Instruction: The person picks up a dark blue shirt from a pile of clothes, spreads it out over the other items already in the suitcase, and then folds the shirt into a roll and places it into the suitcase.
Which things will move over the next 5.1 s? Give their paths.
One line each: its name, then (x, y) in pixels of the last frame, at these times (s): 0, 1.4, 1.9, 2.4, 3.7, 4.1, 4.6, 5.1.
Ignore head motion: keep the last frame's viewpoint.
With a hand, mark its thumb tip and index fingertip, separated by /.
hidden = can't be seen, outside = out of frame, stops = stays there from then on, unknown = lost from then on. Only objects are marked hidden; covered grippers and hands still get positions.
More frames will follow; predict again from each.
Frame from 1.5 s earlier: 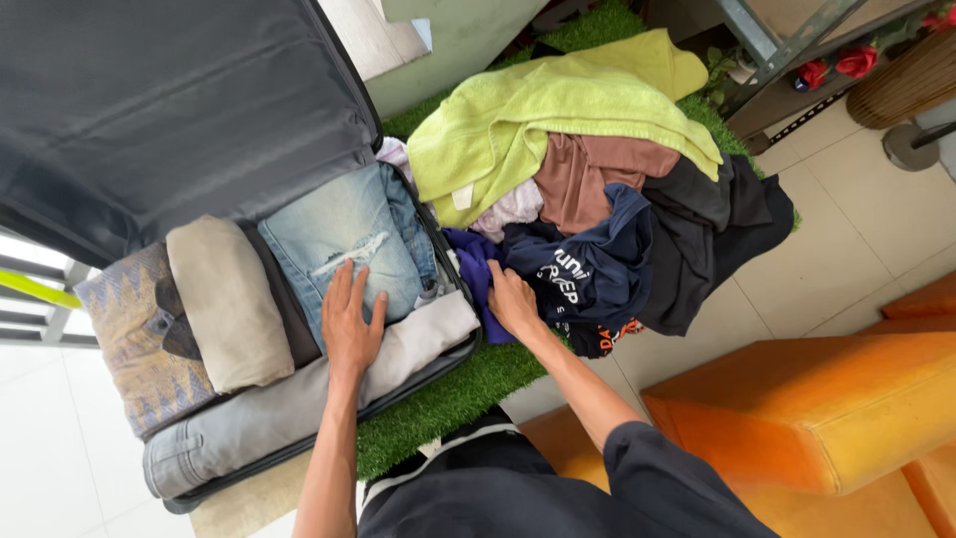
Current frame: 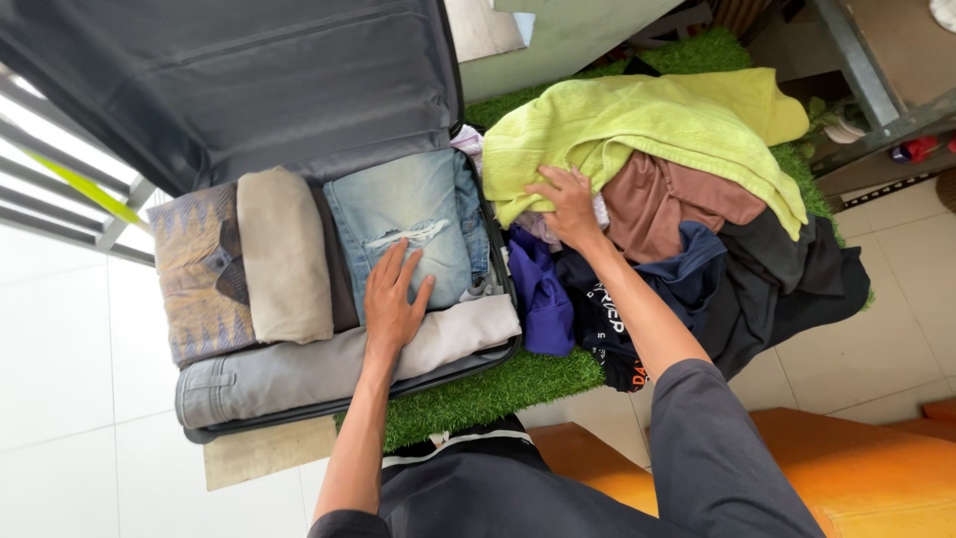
navy T-shirt with white print: (645, 284) (649, 309) (629, 323) (467, 384) (438, 359) (438, 341) (447, 332) (430, 310)
lime green towel: (635, 123) (635, 123) (635, 123) (635, 123) (635, 123) (641, 115) (714, 61) (742, 86)
pale lilac towel: (541, 224) (541, 224) (541, 224) (541, 224) (541, 224) (567, 221) (608, 96) (569, 113)
left hand: (429, 279)/(418, 252) (423, 284)/(411, 261) (424, 303)/(427, 292) (449, 349)/(454, 337) (378, 302)/(380, 311) (375, 297)/(377, 305) (377, 311)/(381, 317) (368, 312)/(367, 306)
right hand: (548, 210)/(530, 188) (584, 305)/(587, 283) (685, 285)/(678, 284) (534, 316)/(518, 287) (501, 277)/(490, 269) (574, 193)/(562, 165) outside (628, 118)/(655, 56)

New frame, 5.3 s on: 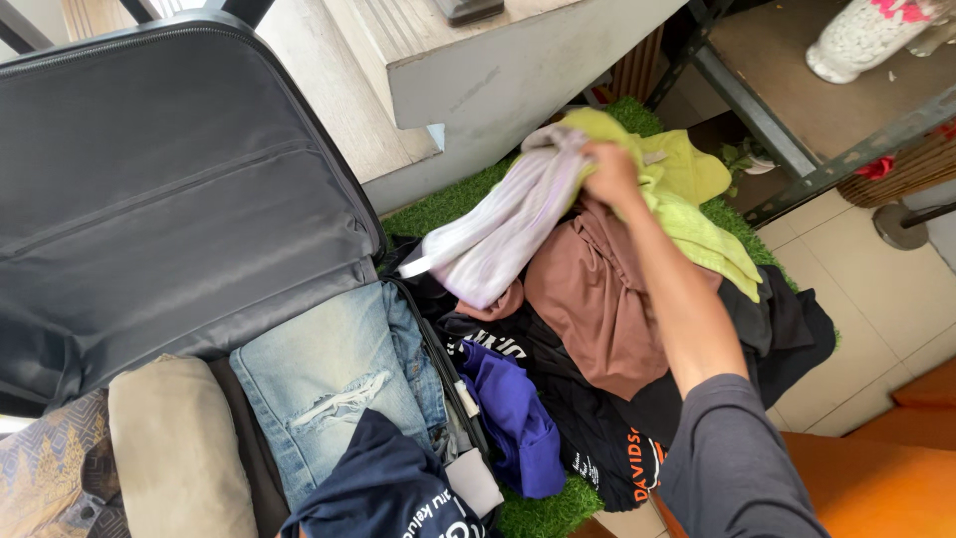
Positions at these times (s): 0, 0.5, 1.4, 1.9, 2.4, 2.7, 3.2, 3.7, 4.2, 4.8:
navy T-shirt with white print: (385, 490) (388, 487) (400, 512) (398, 524) (399, 532) outside outside outside outside (412, 468)
lime green towel: (672, 187) (697, 186) stops
pale lilac towel: (508, 217) (641, 114) stops
dusty pink-brown garment: (597, 299) (622, 265) (593, 277) (467, 244) (462, 278) (462, 278) (505, 244) (485, 338) stops
bright purple-blue garment: (512, 418) (512, 418) (512, 418) (512, 418) (529, 408) (477, 203) (462, 196) stops
left hand: (306, 501)/(304, 490) (314, 500)/(311, 489) (319, 499)/(319, 496) (315, 501)/(319, 497) (315, 502)/(317, 495) (315, 507)/(316, 504) (312, 512)/(316, 511) (312, 516)/(314, 516) outside outside
right hand: (598, 176)/(579, 150) (678, 165)/(674, 168) (622, 155)/(634, 165) (445, 250)/(436, 224) (519, 404)/(521, 386) (478, 205)/(492, 173) (467, 288)/(485, 255) (393, 407)/(401, 392) outside/(381, 527) (478, 425)/(499, 372)

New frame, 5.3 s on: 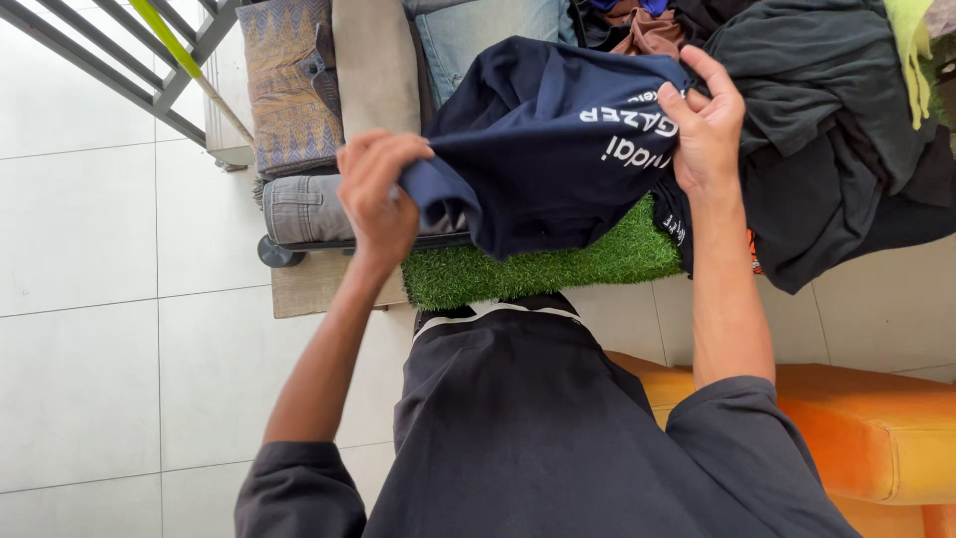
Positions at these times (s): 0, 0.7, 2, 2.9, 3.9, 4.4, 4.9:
navy T-shirt with white print: (545, 149) (501, 140) (461, 157) (473, 149) (372, 133) (473, 163) (495, 204)
left hand: (404, 173)/(421, 151) (372, 35)/(370, 37) (436, 156)/(366, 104) (522, 142)/(491, 58) (151, 90)/(170, 103) (209, 94)/(224, 95) (388, 201)/(380, 178)
right hand: (662, 90)/(683, 51) (487, 305)/(525, 283) (540, 78)/(538, 70) (545, 95)/(534, 72) (559, 60)/(559, 41) (632, 76)/(639, 39) (594, 161)/(593, 137)

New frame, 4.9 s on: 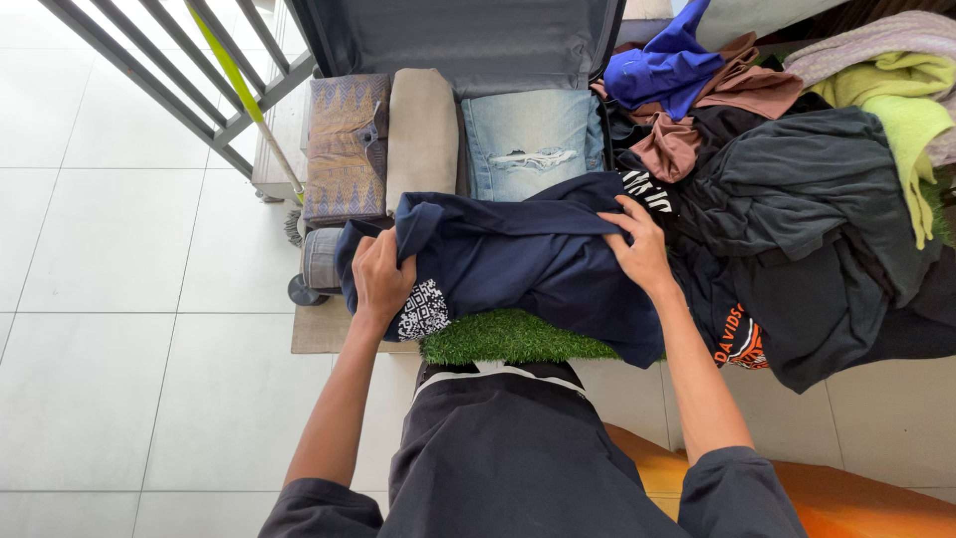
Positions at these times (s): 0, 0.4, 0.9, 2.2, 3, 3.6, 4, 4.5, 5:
navy T-shirt with white print: (508, 262) (494, 284) (480, 275) (509, 233) (545, 216) (519, 172) (503, 149) (499, 193) (496, 218)
left hand: (409, 248)/(405, 226) (334, 283)/(336, 261) (246, 231)/(258, 222) (285, 161)/(282, 158) (363, 110)/(362, 101) (281, 53)/(279, 45) outside (312, 44)/(304, 38) (357, 95)/(351, 48)
right hand: (607, 233)/(608, 211) (651, 192)/(651, 192) (704, 210)/(702, 202) (757, 193)/(764, 185) (813, 148)/(814, 146) (779, 83)/(783, 83) (762, 50)/(765, 49) (688, 72)/(695, 70) (666, 107)/(673, 95)

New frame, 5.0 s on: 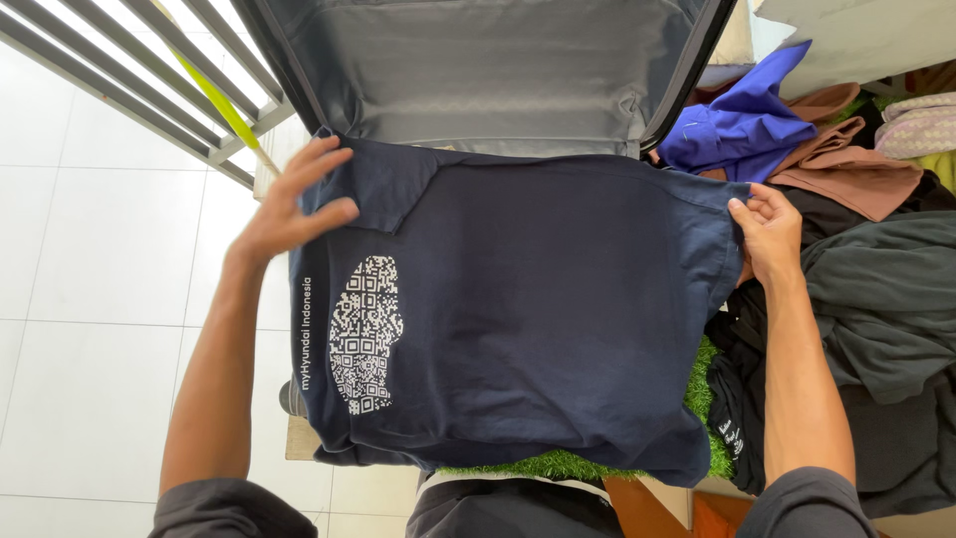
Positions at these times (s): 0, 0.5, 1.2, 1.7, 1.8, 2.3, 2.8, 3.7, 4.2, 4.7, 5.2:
navy T-shirt with white print: (515, 306) (528, 304) (531, 294) (522, 292) (522, 301) (524, 298) (531, 311) (503, 330) (502, 317) (495, 304) (512, 315)
left hand: (350, 214)/(344, 156) (321, 108)/(320, 100) (393, 82)/(379, 38) (323, 142)/(316, 130) (296, 173)/(282, 167) (293, 220)/(273, 210) (337, 389)/(331, 397) (255, 367)/(268, 362) (254, 397)/(254, 388) (325, 442)/(316, 420) (260, 470)/(274, 437)
right hand: (732, 203)/(742, 185) (767, 174)/(763, 174) (752, 153)/(760, 153) (740, 215)/(776, 189) (732, 238)/(761, 212) (717, 243)/(745, 219) (708, 247)/(746, 231) (338, 454)/(336, 436) (619, 441)/(612, 430) (678, 438)/(688, 453) (727, 429)/(718, 419)

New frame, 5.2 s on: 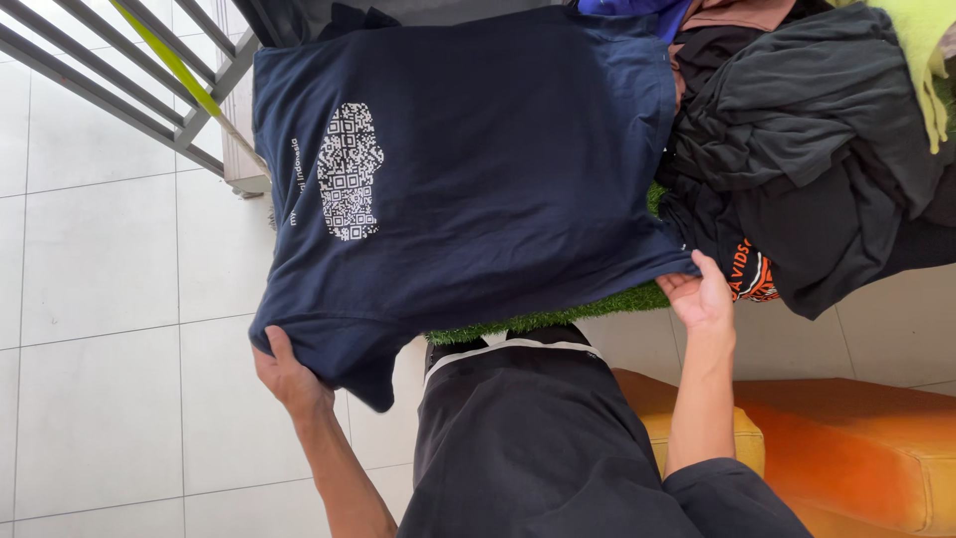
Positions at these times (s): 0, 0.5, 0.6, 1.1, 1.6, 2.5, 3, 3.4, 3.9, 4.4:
navy T-shirt with white print: (471, 172) (487, 182) (483, 188) (473, 172) (484, 185) (471, 166) (469, 146) (466, 145) (463, 148) (459, 147)
left hand: (267, 328)/(275, 309) (234, 342)/(250, 313) (261, 343)/(275, 320) (358, 372)/(360, 366) (303, 362)/(307, 348) (213, 292)/(227, 295) (212, 212)/(222, 219) (248, 194)/(254, 189) (291, 209)/(276, 185) (280, 178)/(264, 153)
right hand: (691, 255)/(682, 251) (809, 228)/(788, 203) (765, 248)/(741, 232) (700, 278)/(685, 268) (742, 260)/(733, 266) (763, 181)/(756, 193) (722, 150)/(717, 159) (681, 157)/(670, 168) (616, 197)/(616, 170) (506, 201)/(502, 186)

